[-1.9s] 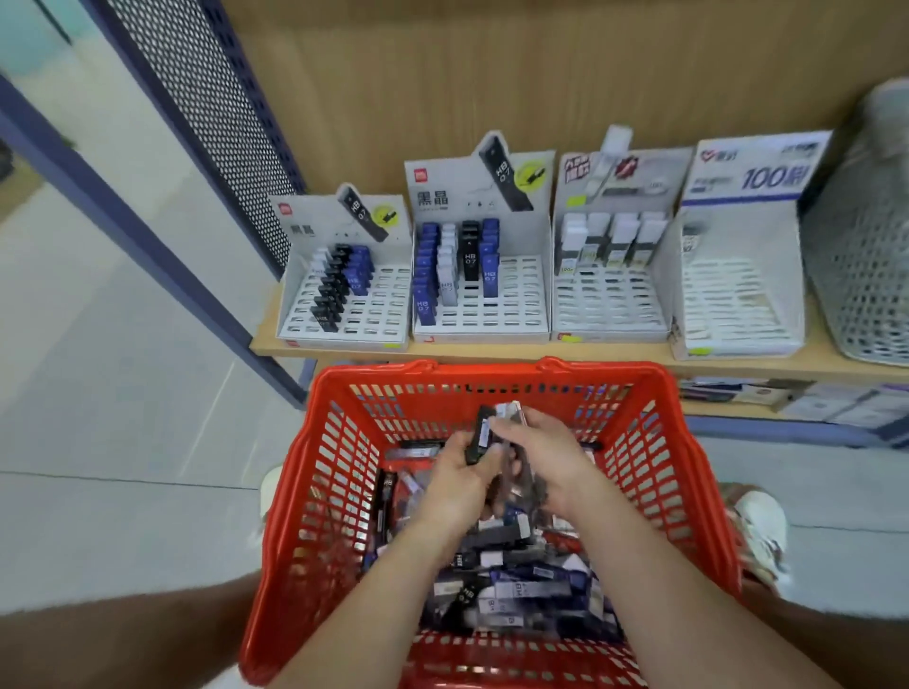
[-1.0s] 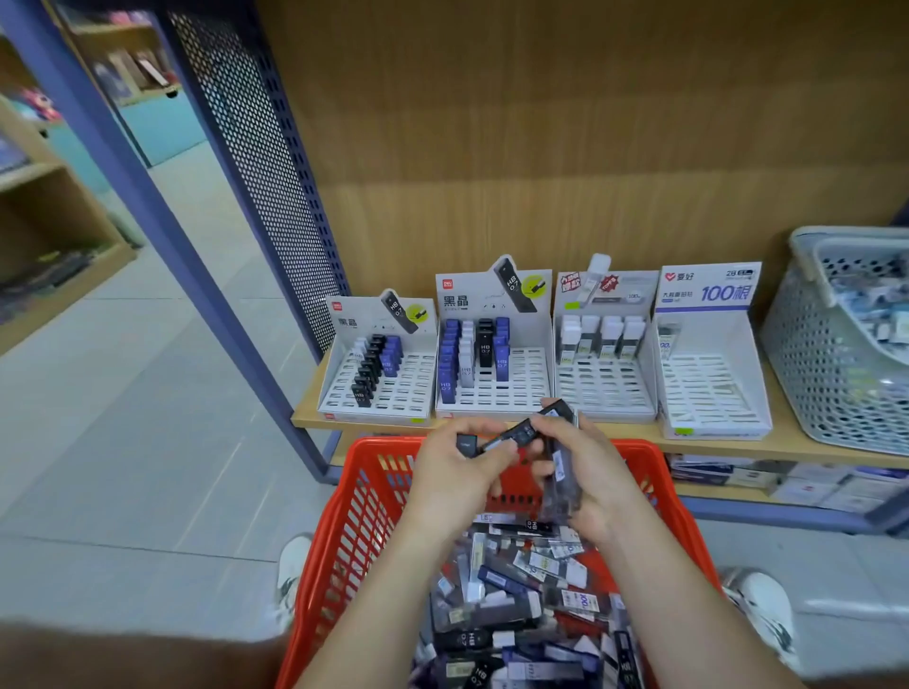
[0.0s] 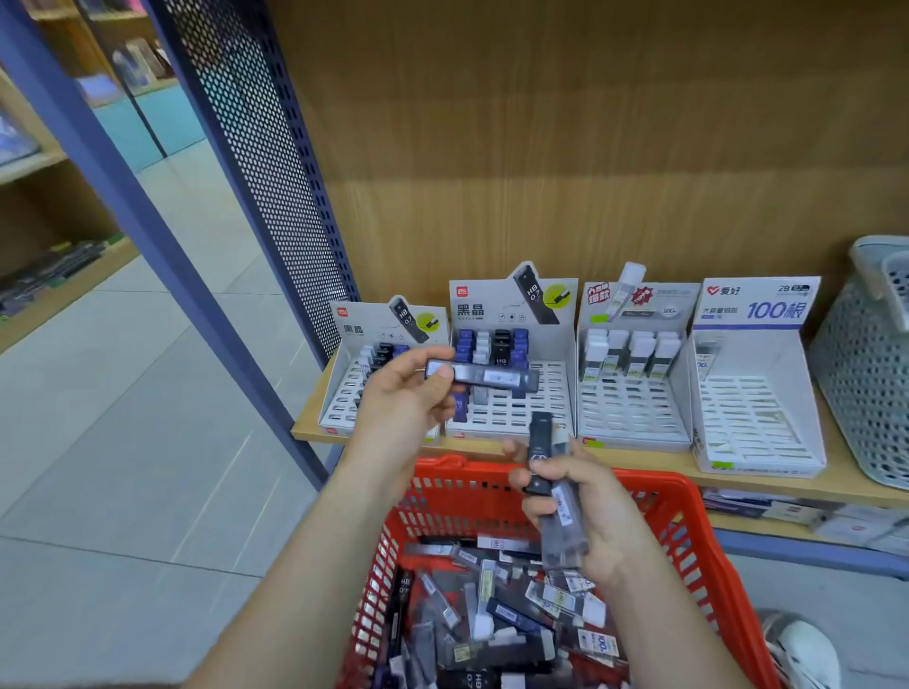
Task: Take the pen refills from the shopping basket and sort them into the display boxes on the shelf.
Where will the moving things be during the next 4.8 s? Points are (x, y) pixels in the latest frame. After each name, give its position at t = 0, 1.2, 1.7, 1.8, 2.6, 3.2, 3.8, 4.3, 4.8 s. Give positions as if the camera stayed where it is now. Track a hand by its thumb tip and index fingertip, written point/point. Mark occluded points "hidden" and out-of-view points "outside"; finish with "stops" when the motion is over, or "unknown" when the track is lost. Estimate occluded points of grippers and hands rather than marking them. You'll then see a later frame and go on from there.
black HB refill tube: (483, 376) (496, 369) stops
black HB refill tube: (540, 452) (557, 414) (560, 413) (560, 413) (558, 409) (520, 391) (433, 344) (360, 327) (412, 351)
pale grey HB refill tube: (565, 511) (562, 451) (568, 452) (564, 453) (563, 455) (562, 443) (505, 435) (435, 430) (428, 435)
left hand: (447, 371)/(458, 355) (501, 344)/(488, 350) (504, 343)/(498, 345) (502, 340)/(495, 345) (508, 348)/(501, 343) (508, 376)/(502, 372) (422, 328)/(426, 321) (348, 321)/(356, 313) (410, 346)/(415, 341)
right hand: (524, 469)/(526, 442) (547, 405)/(548, 403) (552, 410)/(554, 403) (552, 410)/(550, 403) (553, 405)/(551, 404) (539, 408)/(531, 388) (498, 402)/(489, 388) (425, 406)/(417, 412) (420, 407)/(415, 417)

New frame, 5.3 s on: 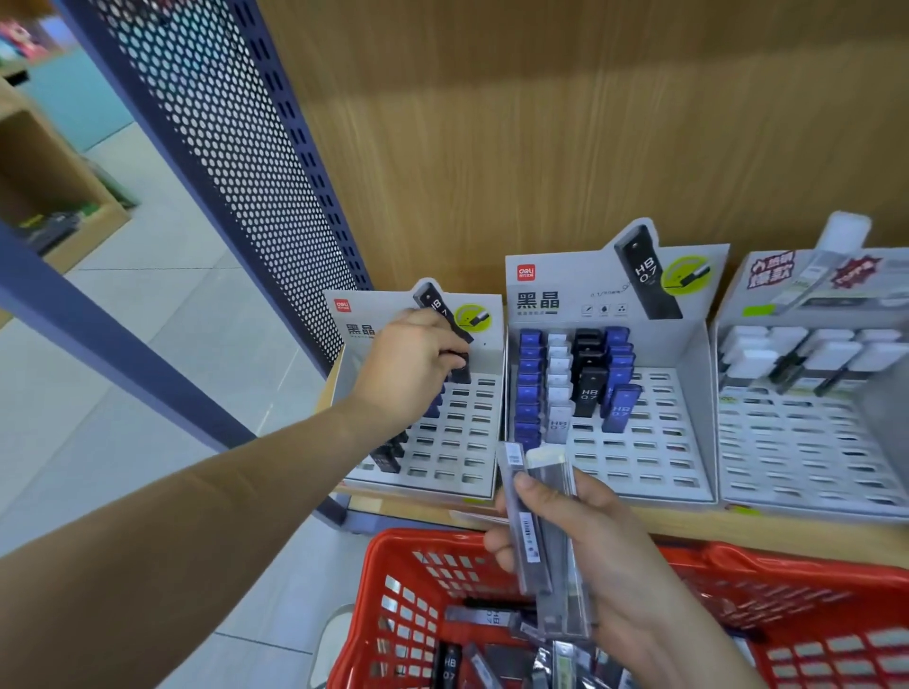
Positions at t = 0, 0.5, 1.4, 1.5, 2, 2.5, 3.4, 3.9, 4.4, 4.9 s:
pale grey HB refill tube: (524, 521) (552, 488) (574, 463) (578, 475) (576, 444) (567, 434) hidden hidden hidden hidden
clear lead case with blue 100 label: (561, 547) (576, 527) (647, 532) (641, 533) (677, 530) (689, 519) (679, 533) (730, 488) outside outside
white-capped lead case with green label: hidden hidden hidden hidden hidden hidden (715, 528) (848, 602) outside outside
left hand: (454, 354)/(462, 346) (466, 364)/(461, 376) (550, 471)/(559, 450) (557, 496)/(557, 472) (581, 409)/(609, 393) (566, 424)/(577, 409) (677, 475)/(708, 440) (722, 420)/(716, 402) outside outside
right hand: (507, 479)/(495, 494) (545, 449)/(519, 456) (618, 444)/(628, 440) (615, 446)/(617, 437) (702, 433)/(648, 442) (700, 463)/(676, 444) (673, 461)/(647, 481) (807, 463)/(699, 483) outside outside

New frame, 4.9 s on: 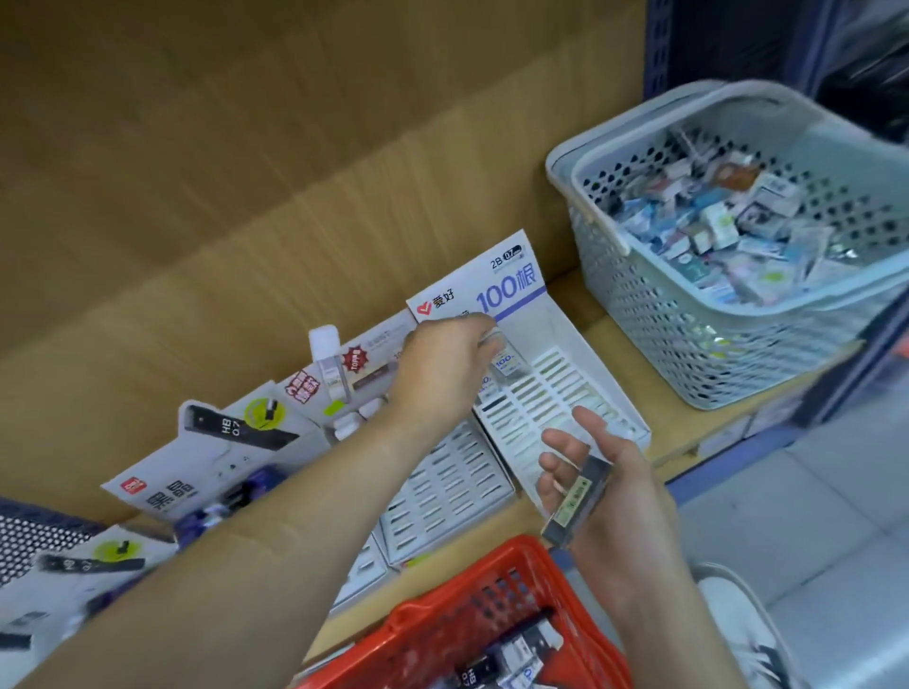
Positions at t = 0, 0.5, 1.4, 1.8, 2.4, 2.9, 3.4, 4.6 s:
white-capped lead case with green label: (575, 499) (584, 511) (525, 493) (514, 479) (390, 425) (380, 428) (392, 427) (393, 426)
left hand: (496, 331)/(482, 348) (474, 331)/(489, 316) (512, 420)/(519, 431) (490, 436)/(492, 424) (377, 407)/(372, 407) (367, 408)/(369, 406) (375, 420)/(373, 422) outside
right hand: (586, 426)/(565, 406) (595, 432)/(552, 434) (510, 465)/(506, 435) (498, 448)/(504, 431) (489, 530)/(475, 476) (459, 580)/(445, 531) (481, 549)/(464, 513) outside

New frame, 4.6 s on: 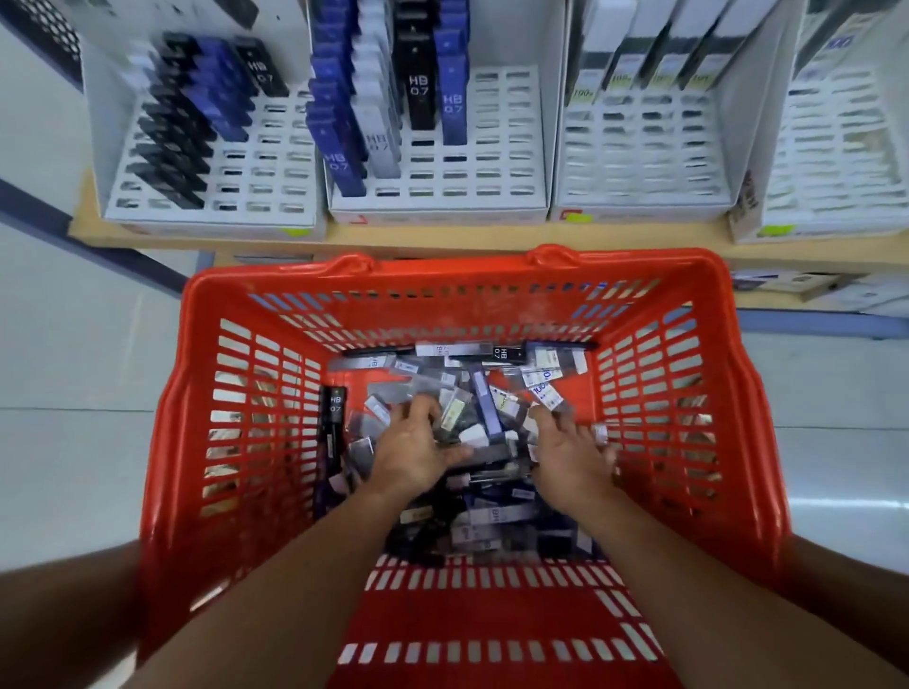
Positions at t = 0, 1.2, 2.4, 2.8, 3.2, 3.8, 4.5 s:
clear lead case with blue 100 label: hidden (459, 298) outside outside outside outside outside
white-capped lead case with green label: hidden (523, 358) outside (881, 206) (903, 198) outside (894, 237)
clear lead case with blue 100 label: hidden (571, 319) outside outside outside outside outside
left hand: (472, 449)/(439, 416) (480, 316)/(475, 281) outside outside outside outside outside
right hand: (545, 471)/(535, 410) (491, 309)/(462, 316) outside/(895, 87) outside outside/(906, 146) (846, 205)/(885, 209) outside/(895, 185)

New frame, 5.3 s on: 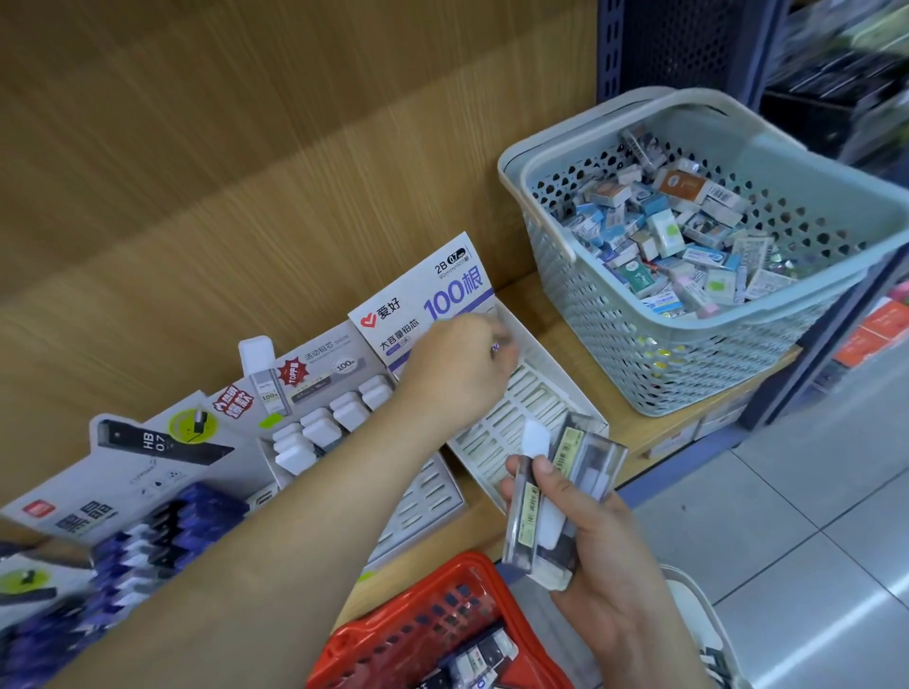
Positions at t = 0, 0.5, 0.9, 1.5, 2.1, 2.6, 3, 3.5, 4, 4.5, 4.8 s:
white-capped lead case with green label: (525, 500) (479, 487) (447, 438) (349, 423) (384, 412) (383, 420) stops
white-capped lead case with green label: (561, 480) (508, 483) (525, 488) (479, 486) (456, 499) (441, 488) (402, 514) (320, 470) (346, 440) (356, 433) (343, 441)
clear lead case with blue 100 label: hidden hidden hidden (497, 528) (478, 539) (468, 548) (426, 580) (429, 573) (400, 561) (398, 548) (385, 529)
clear lead case with blue 100 label: (588, 490) (537, 503) (550, 496) (523, 523) (507, 534) (494, 530) (456, 560) (448, 557) stops
left hand: (512, 339)/(502, 361) (472, 457)/(450, 439) (397, 396)/(403, 389) (332, 404)/(334, 394) (379, 395)/(366, 393) (366, 419)/(381, 452) (359, 516)/(359, 506) (293, 456)/(289, 436) (338, 431)/(338, 409) (347, 426)/(348, 430) (350, 439)/(371, 482)
right hand: (530, 468)/(509, 449) (498, 448)/(463, 461) (494, 453)/(490, 451) (473, 490)/(458, 463) (449, 504)/(445, 487) (429, 508)/(437, 506) (376, 539)/(384, 496) (395, 517)/(399, 507) (408, 520)/(399, 507) (409, 517)/(404, 510) (408, 505)/(412, 503)

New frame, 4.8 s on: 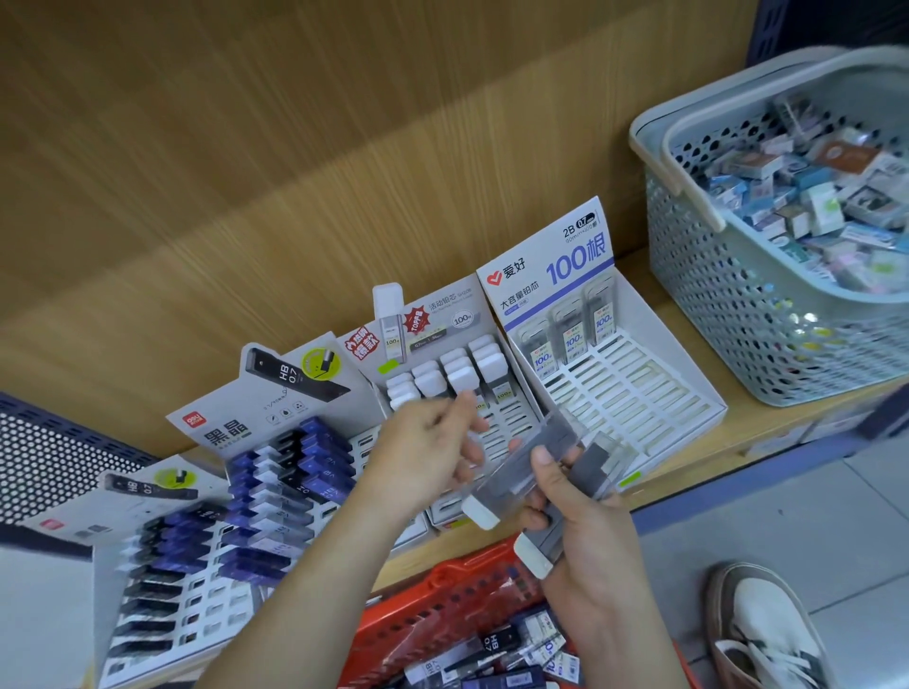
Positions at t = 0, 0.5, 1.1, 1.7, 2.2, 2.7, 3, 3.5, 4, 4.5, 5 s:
clear lead case with blue 100 label: (520, 469) (503, 453) (563, 321) (562, 350) (558, 361) (551, 362) (565, 360) stops
clear lead case with blue 100 label: (572, 506) (568, 513) (656, 488) (657, 467) (641, 463) (644, 447) (638, 423) (621, 442) (577, 327) (581, 338) (582, 346)
left hand: (471, 388)/(485, 432) (470, 445)/(461, 438) (539, 292)/(543, 300) (543, 323)/(527, 338) (536, 330)/(533, 340) (514, 366)/(529, 346) (545, 320)/(542, 319) (562, 404)/(568, 385) (571, 290)/(559, 305) (569, 296)/(568, 302) (563, 312)/(588, 298)
right hand: (530, 454)/(537, 451) (567, 434)/(515, 429) (637, 451)/(649, 447) (636, 439)/(638, 429) (642, 441)/(636, 418) (638, 437)/(639, 427) (637, 433)/(649, 403) (594, 444)/(635, 437) (625, 450)/(657, 412) (627, 450)/(664, 411) (628, 451)/(665, 414)

